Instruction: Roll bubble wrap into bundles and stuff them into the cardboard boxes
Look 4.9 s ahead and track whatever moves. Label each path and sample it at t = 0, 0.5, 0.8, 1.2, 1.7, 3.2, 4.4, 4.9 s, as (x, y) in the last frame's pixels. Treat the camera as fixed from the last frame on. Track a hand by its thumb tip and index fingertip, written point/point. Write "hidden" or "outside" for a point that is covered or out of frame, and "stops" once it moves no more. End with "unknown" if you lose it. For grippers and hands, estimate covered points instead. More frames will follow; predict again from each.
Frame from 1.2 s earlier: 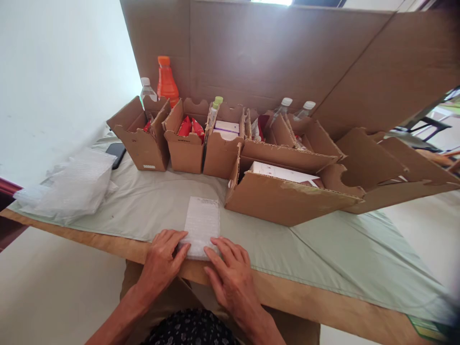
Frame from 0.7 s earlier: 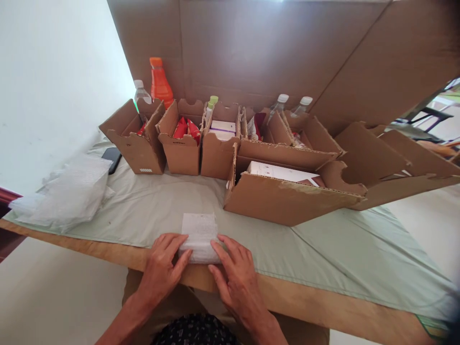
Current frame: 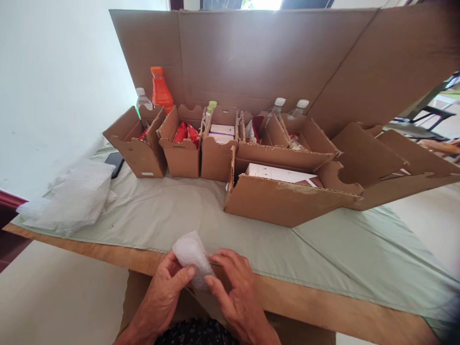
bubble wrap sheet: (193, 259) (219, 294) (311, 250) (260, 159) (245, 170) (256, 153) (351, 246) (335, 237)
cardboard box with white carton: (287, 194) (287, 194) (287, 194) (287, 194) (287, 194) (343, 170) (357, 227) (343, 218)
left hand: (196, 264)/(198, 247) (217, 308)/(220, 297) (195, 249)/(197, 246) (193, 250)/(200, 248) (192, 247)/(199, 247) (270, 215)/(250, 176) (335, 341)/(357, 292) (338, 335)/(364, 287)
right hand: (211, 274)/(207, 260) (230, 283)/(229, 279) (337, 230)/(336, 213) (272, 143)/(274, 144) (243, 160)/(243, 162) (402, 233)/(427, 201) (435, 221)/(399, 200) (411, 228)/(369, 211)

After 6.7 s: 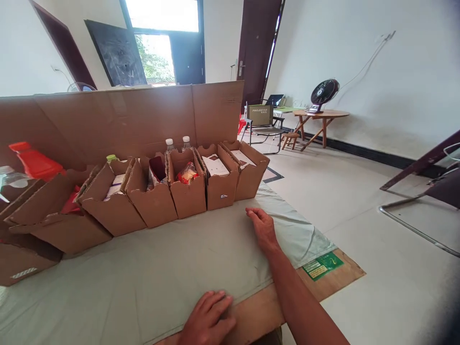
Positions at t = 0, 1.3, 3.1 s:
cardboard box with snack bag: (187, 183) (187, 183) (163, 251)
right hand: (247, 206)/(246, 208) (255, 176)/(250, 169) (215, 241)/(201, 233)

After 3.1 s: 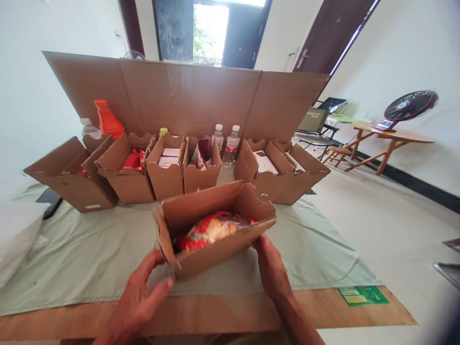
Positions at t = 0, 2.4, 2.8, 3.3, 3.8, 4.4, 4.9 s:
cardboard box with snack bag: (214, 230) (240, 209) stops
bubble wrap sheet: hidden (95, 294) (157, 319) (178, 302) (171, 292) (170, 281) (149, 289)
left hand: (174, 280)/(171, 260) (65, 286)/(93, 265) (127, 293)/(146, 296) (141, 286)/(146, 273) (133, 277)/(135, 283) (116, 339)/(129, 328) (101, 298)/(109, 298)
right hand: (262, 237)/(243, 225) (223, 278)/(223, 258) (196, 286)/(191, 280) (221, 272)/(221, 258) (220, 265)/(213, 260) (214, 283)/(204, 288) (210, 303)/(195, 312)

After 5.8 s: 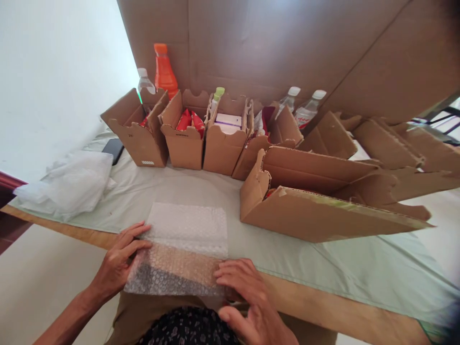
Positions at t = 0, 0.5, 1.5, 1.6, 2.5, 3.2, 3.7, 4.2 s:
bubble wrap sheet: (183, 251) (185, 252) (186, 226) (185, 226) (197, 240) (202, 233) hidden hidden
left hand: (141, 247)/(151, 247) (142, 248)/(149, 249) (152, 223)/(147, 222) (151, 222)/(145, 218) (184, 203)/(188, 187) (186, 263)/(196, 258) unknown
right hand: (224, 302)/(219, 284) (228, 270)/(219, 257) (224, 230)/(228, 215) (222, 228)/(226, 215) (212, 271)/(203, 250) (215, 272)/(210, 255) unknown

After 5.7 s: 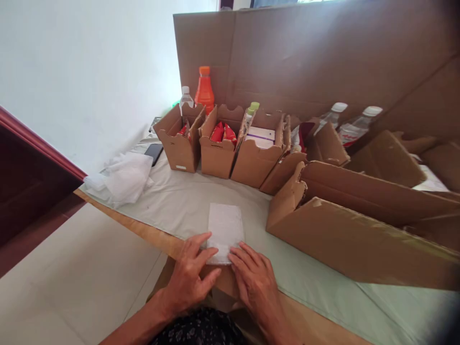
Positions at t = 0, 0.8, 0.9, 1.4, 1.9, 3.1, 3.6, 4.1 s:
cardboard box with snack bag: (363, 230) (363, 230) (363, 230) (363, 230) (363, 230) (363, 230) (377, 245) (370, 244)
bubble wrap sheet: (225, 233) (224, 245) (223, 252) (216, 253) (215, 277) (367, 310) (410, 194) (306, 205)
left hand: (212, 262)/(218, 250) (210, 264)/(218, 252) (206, 263)/(216, 256) (199, 257)/(196, 249) (207, 267)/(200, 243) (273, 270)/(286, 244) (302, 227)/(332, 232) (298, 228)/(328, 228)
right hand: (240, 265)/(225, 256) (238, 265)/(227, 257) (239, 268)/(229, 261) (233, 253)/(226, 245) (231, 277)/(223, 267) (422, 333)/(403, 318) outside/(434, 197) (324, 206)/(303, 200)

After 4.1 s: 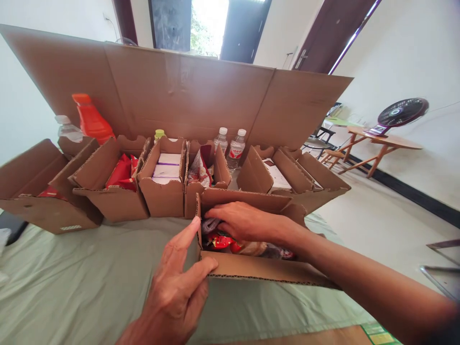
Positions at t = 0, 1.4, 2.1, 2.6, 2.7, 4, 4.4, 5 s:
cardboard box with snack bag: (255, 247) (182, 267) (243, 277) (239, 249) (238, 243) (247, 187) stops
bubble wrap sheet: (211, 226) (129, 254) (201, 282) (222, 263) (223, 258) hidden hidden hidden
cardboard box with maroon and white packet: (206, 171) (206, 171) (206, 171) (206, 171) (206, 171) (206, 171) (206, 171) (206, 251)
left hand: (197, 270)/(217, 262) (140, 328)/(121, 268) outside/(196, 314) outside/(237, 312) outside/(253, 313) (241, 319)/(247, 292) outside/(203, 337) (145, 329)/(140, 291)
right hand: (223, 223)/(208, 222) (245, 295)/(247, 261) (299, 261)/(281, 238) (277, 223)/(269, 200) (277, 224)/(264, 200) (269, 225)/(255, 225) (211, 202)/(209, 179) (217, 286)/(209, 282)

